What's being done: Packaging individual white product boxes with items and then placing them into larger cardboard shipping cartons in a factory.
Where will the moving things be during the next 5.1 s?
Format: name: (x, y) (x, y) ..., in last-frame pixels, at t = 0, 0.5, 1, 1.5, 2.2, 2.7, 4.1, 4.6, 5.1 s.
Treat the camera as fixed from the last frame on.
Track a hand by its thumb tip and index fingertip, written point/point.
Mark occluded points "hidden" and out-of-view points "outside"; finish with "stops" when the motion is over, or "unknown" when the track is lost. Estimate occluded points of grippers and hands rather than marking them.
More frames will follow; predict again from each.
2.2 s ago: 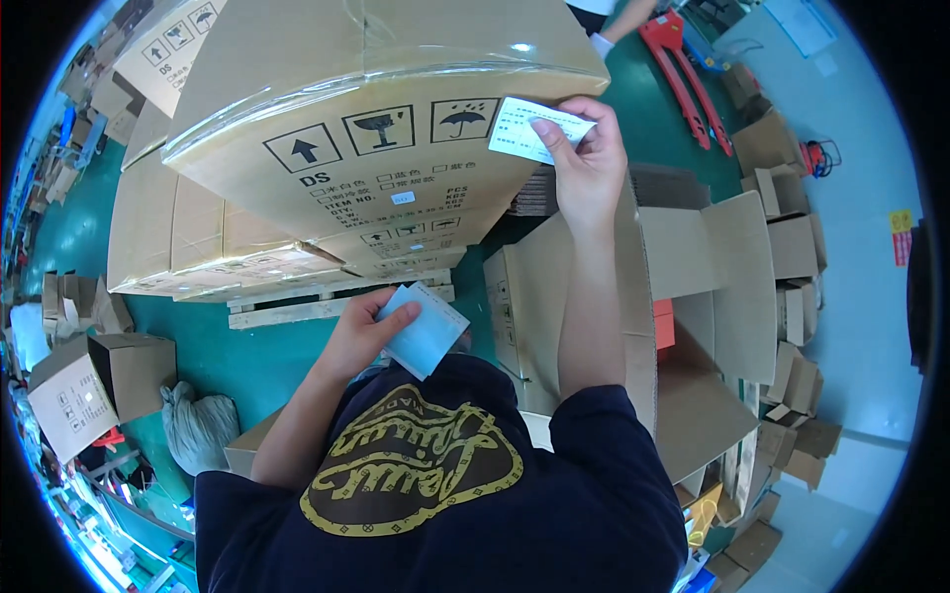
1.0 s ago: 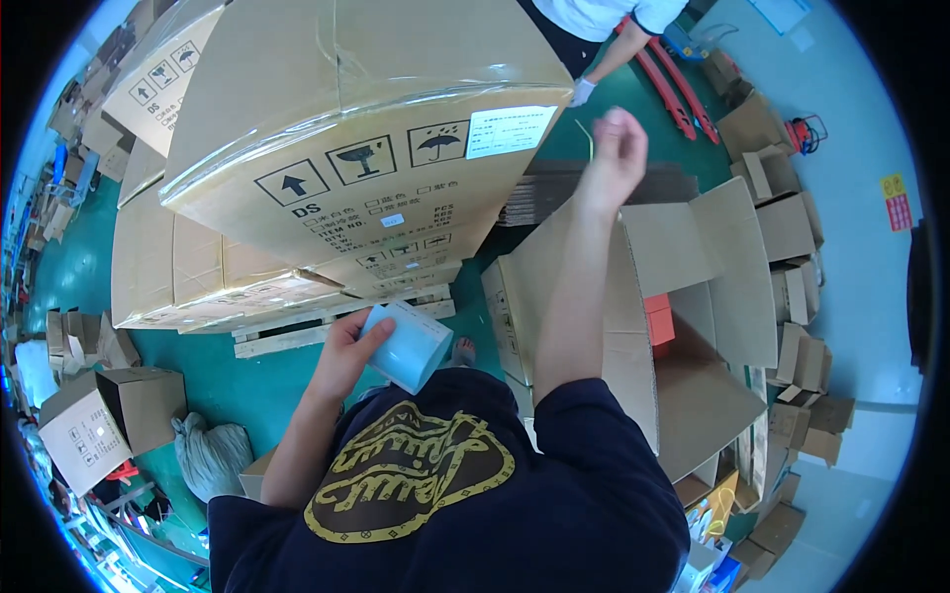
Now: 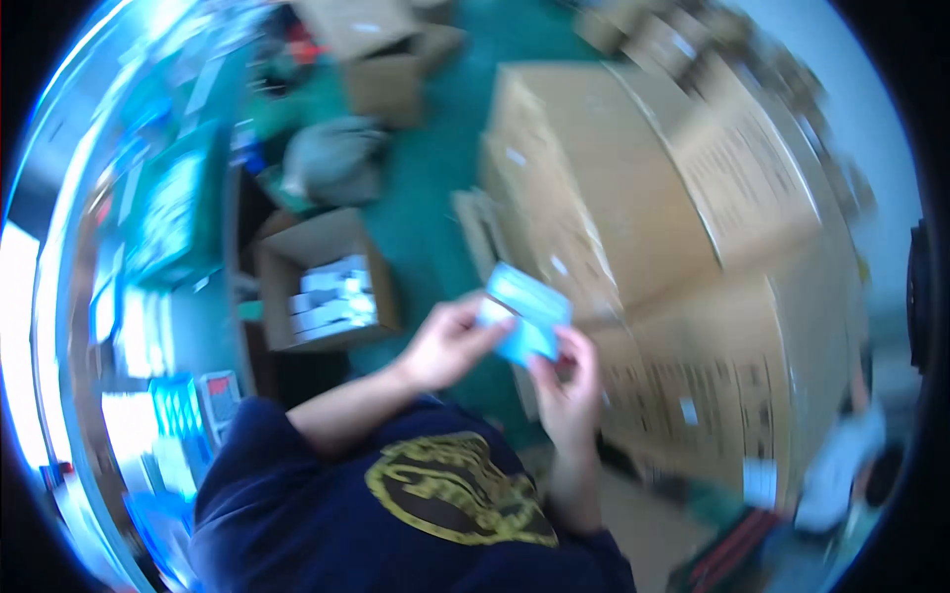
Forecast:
blue-backed label roll: (522, 314) (353, 302) (193, 371) (205, 296) stops
white product box: hidden (118, 394) (118, 394) (118, 394) (120, 380) (120, 396) (137, 439) (142, 444) (164, 444)
clear plastic accessory packet: hidden hidden hidden hidden (232, 217) (97, 327) hidden hidden hidden
left hand: (509, 325)/(518, 321) (348, 312)/(365, 305) (188, 376)/(183, 380) (137, 421)/(134, 427) (136, 394)/(116, 393) (149, 398)/(129, 421) (154, 433)/(149, 435) (158, 433)/(148, 442) (166, 445)/(166, 445)
right hand: (529, 363)/(559, 333) (362, 257)/(374, 216) (219, 378)/(199, 340) (223, 308)/(201, 293) (228, 229)/(225, 207) (94, 324)/(91, 306) (132, 427)/(138, 430) (140, 425)/(144, 438) (167, 433)/(160, 426)

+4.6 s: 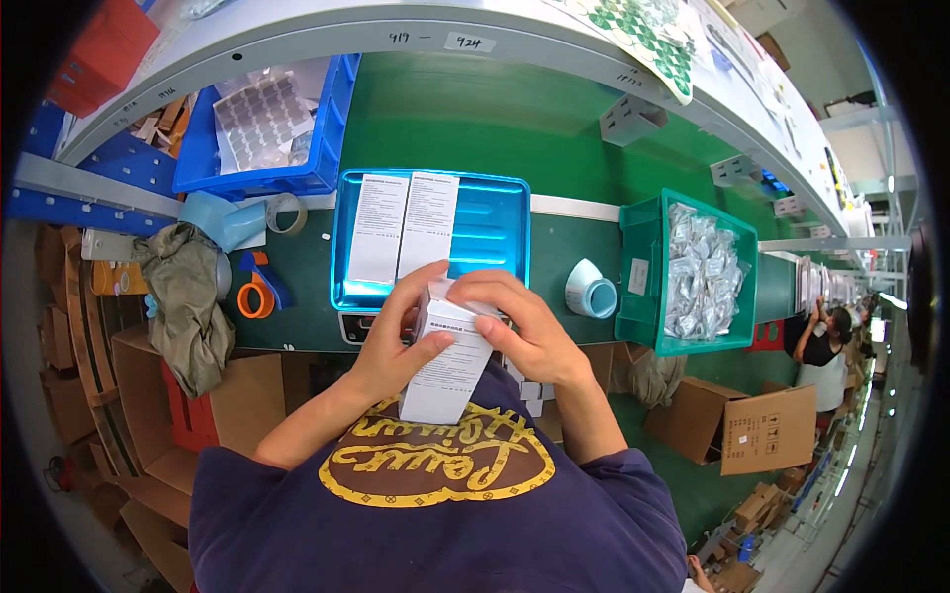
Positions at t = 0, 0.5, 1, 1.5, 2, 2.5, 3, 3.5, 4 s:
white product box: (448, 356) (435, 342) (378, 210) (380, 232) stops
white product box: (631, 119) (631, 119) (631, 119) (631, 119) (627, 146) (629, 275) (566, 461) (568, 515) (602, 547)
clear plastic accessory packet: hidden hidden hidden (642, 290) (688, 309) (636, 263) hidden hidden hidden
left hand: (457, 344)/(438, 265) (428, 299)/(423, 262) (396, 250)/(390, 211) (550, 111)/(525, 93) (585, 157)/(604, 122) (572, 285)/(608, 216) (518, 393)/(552, 341) (580, 455)/(601, 431) (557, 494)/(615, 463)
right hand: (481, 324)/(450, 294) (449, 308)/(460, 274) (524, 196)/(519, 181) (632, 301)/(648, 280) (688, 306)/(696, 307) (612, 289)/(631, 281) (547, 428)/(582, 386) (619, 473)/(616, 464) (600, 523)/(610, 499)

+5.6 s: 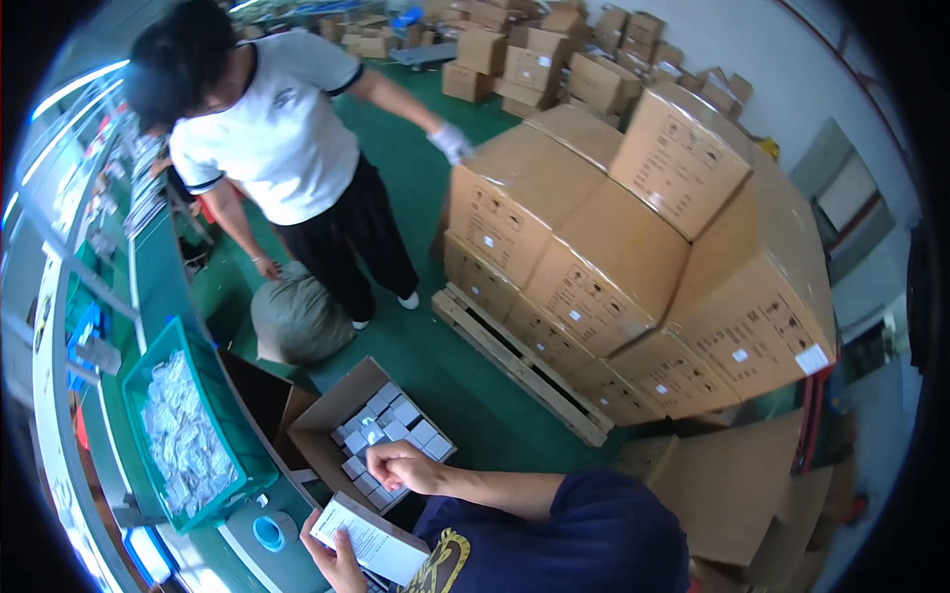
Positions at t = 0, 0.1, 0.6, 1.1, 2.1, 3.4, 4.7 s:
blue-backed label roll: (275, 531) (275, 531) (275, 531) (275, 531) (275, 531) (275, 531) outside
white product box: (370, 540) (372, 540) (355, 542) (284, 578) hidden outside outside
left hand: (340, 529)/(316, 514) (343, 526)/(321, 512) (315, 538)/(293, 525) outside (423, 559)/(414, 547) (487, 480)/(468, 471) outside
right hand: (385, 472)/(384, 476) (379, 478)/(377, 482) (365, 518)/(345, 489) (296, 577)/(266, 552) (526, 440)/(525, 436) (689, 301)/(689, 292) outside

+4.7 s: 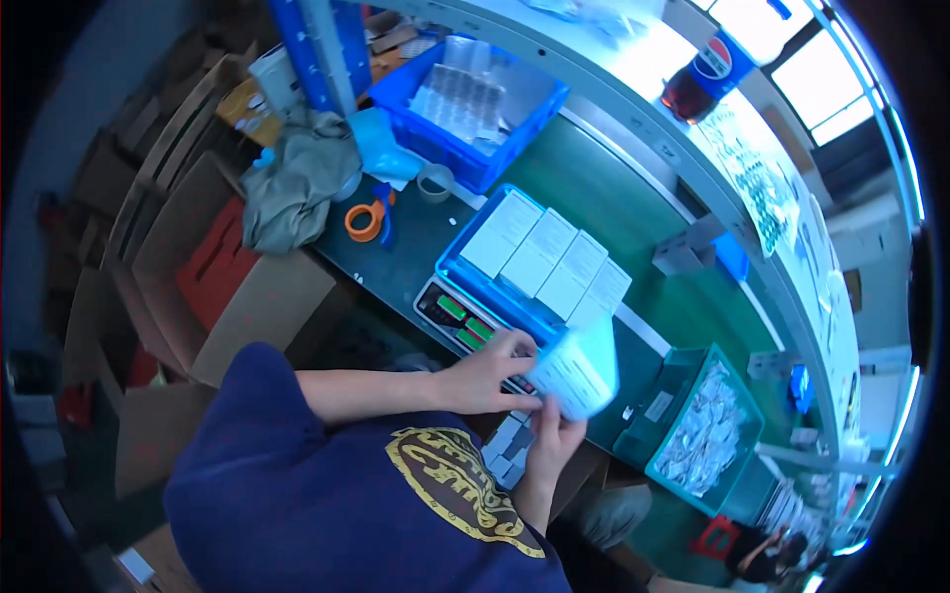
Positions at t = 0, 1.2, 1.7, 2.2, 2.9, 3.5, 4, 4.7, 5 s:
blue-backed label roll: (574, 372) (367, 135) (374, 137) (382, 140) stops
white product box: (686, 249) (686, 249) (686, 249) (655, 225) (688, 350) (491, 379) (509, 391) (532, 308) (555, 250)
clear plastic accessory packet: hidden hidden (655, 465) (669, 454) (716, 391) (539, 356) hidden hidden hidden
left hand: (530, 408)/(533, 374) (356, 163)/(357, 147) (574, 165)/(577, 160) (633, 219)/(629, 179) (650, 354)/(708, 320) (485, 376)/(527, 345) (519, 388)/(560, 332) (569, 259)/(578, 246) (576, 207)/(568, 204)
right hand: (549, 399)/(556, 387) (571, 383)/(608, 372) (653, 446)/(664, 450) (661, 450)/(667, 455) (712, 401)/(729, 410) (522, 389)/(544, 363) (560, 387)/(562, 360) (559, 303)/(594, 289) (584, 241)/(600, 239)

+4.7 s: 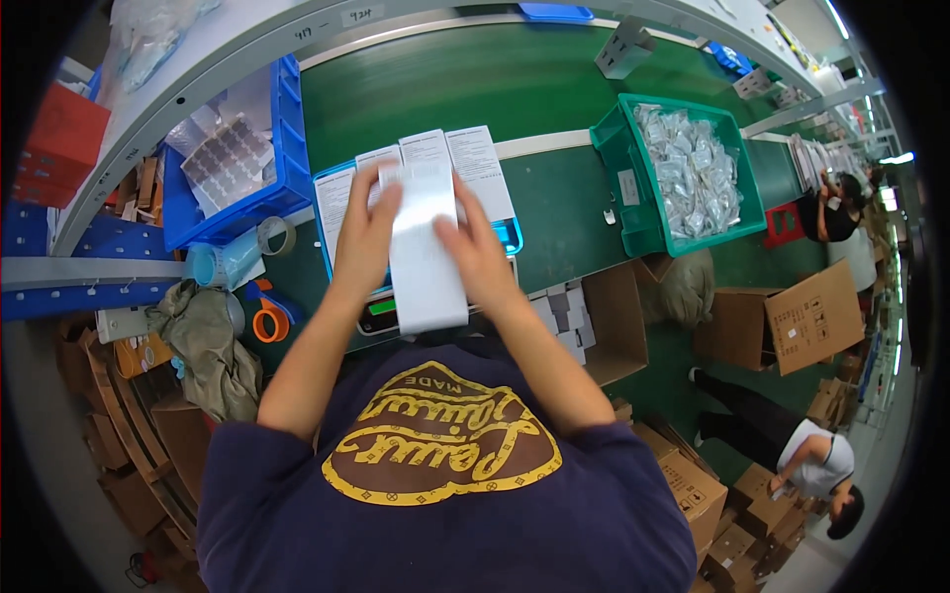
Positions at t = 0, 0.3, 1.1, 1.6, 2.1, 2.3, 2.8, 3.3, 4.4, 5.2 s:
white product box: (334, 208) (334, 208) (334, 208) (334, 208) (334, 208) (334, 208) (334, 208) (336, 258) (594, 303) (566, 296)
white product box: (378, 160) (378, 160) (378, 160) (378, 160) (378, 160) (378, 160) (378, 160) (421, 228) (620, 323) (578, 315)
white product box: (425, 150) (425, 150) (425, 150) (425, 150) (425, 150) (425, 150) (425, 150) (510, 204) (637, 342) (585, 335)
white product box: (479, 172) (479, 172) (479, 172) (479, 172) (479, 172) (479, 172) (485, 173) (607, 189) (635, 362) (578, 354)
white product box: (425, 248) (401, 172) (410, 170) (410, 170) (401, 178) (292, 237) (319, 226) (262, 298) (547, 280) (538, 273)
left hand: (395, 187)/(395, 164) (371, 128)/(367, 130) (188, 258)/(192, 245) (196, 241)/(203, 235) (370, 217)/(337, 183) (271, 263)/(253, 235) (306, 240)/(307, 234) (308, 322)/(298, 301) (567, 278)/(560, 277) (565, 272)/(553, 269)
right hand: (431, 226)/(452, 175) (405, 146)/(420, 125) (610, 226)/(611, 230) (603, 216)/(597, 204) (395, 220)/(409, 175) (455, 197)/(479, 156) (467, 169)/(498, 159) (657, 214)/(629, 208) (638, 363)/(639, 364) (581, 354)/(588, 360)

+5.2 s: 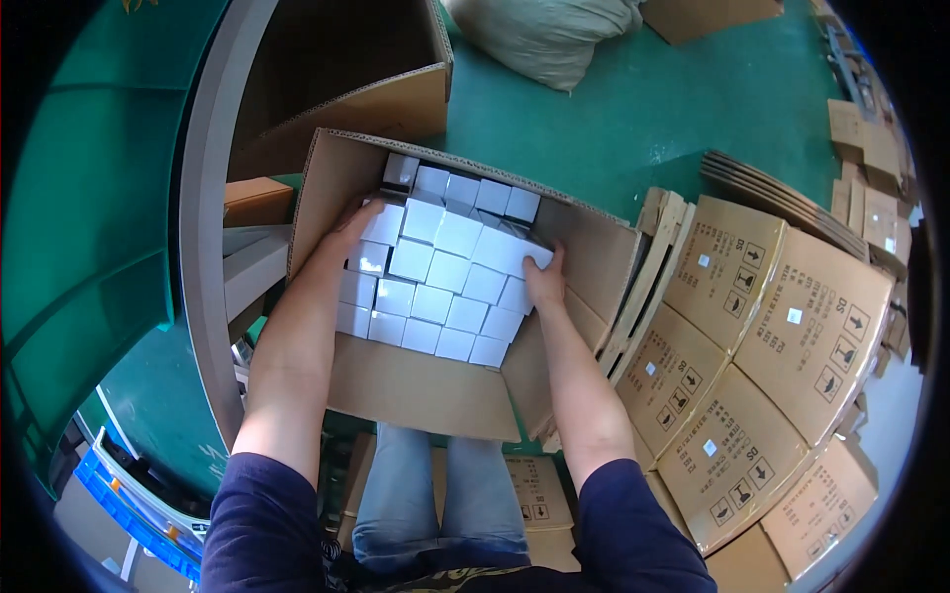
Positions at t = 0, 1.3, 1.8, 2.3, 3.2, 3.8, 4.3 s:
left hand: (386, 198)/(383, 199) (442, 365)/(438, 342) (279, 588)/(284, 587) (242, 566)/(237, 572) (240, 558)/(237, 566) (109, 487)/(101, 480) (81, 358)/(80, 362)
right hand: (533, 258)/(555, 243) (497, 292)/(487, 293) (225, 531)/(232, 535) (269, 566)/(280, 574) (219, 502)/(228, 510) (115, 108)/(138, 49) (223, 4)/outside

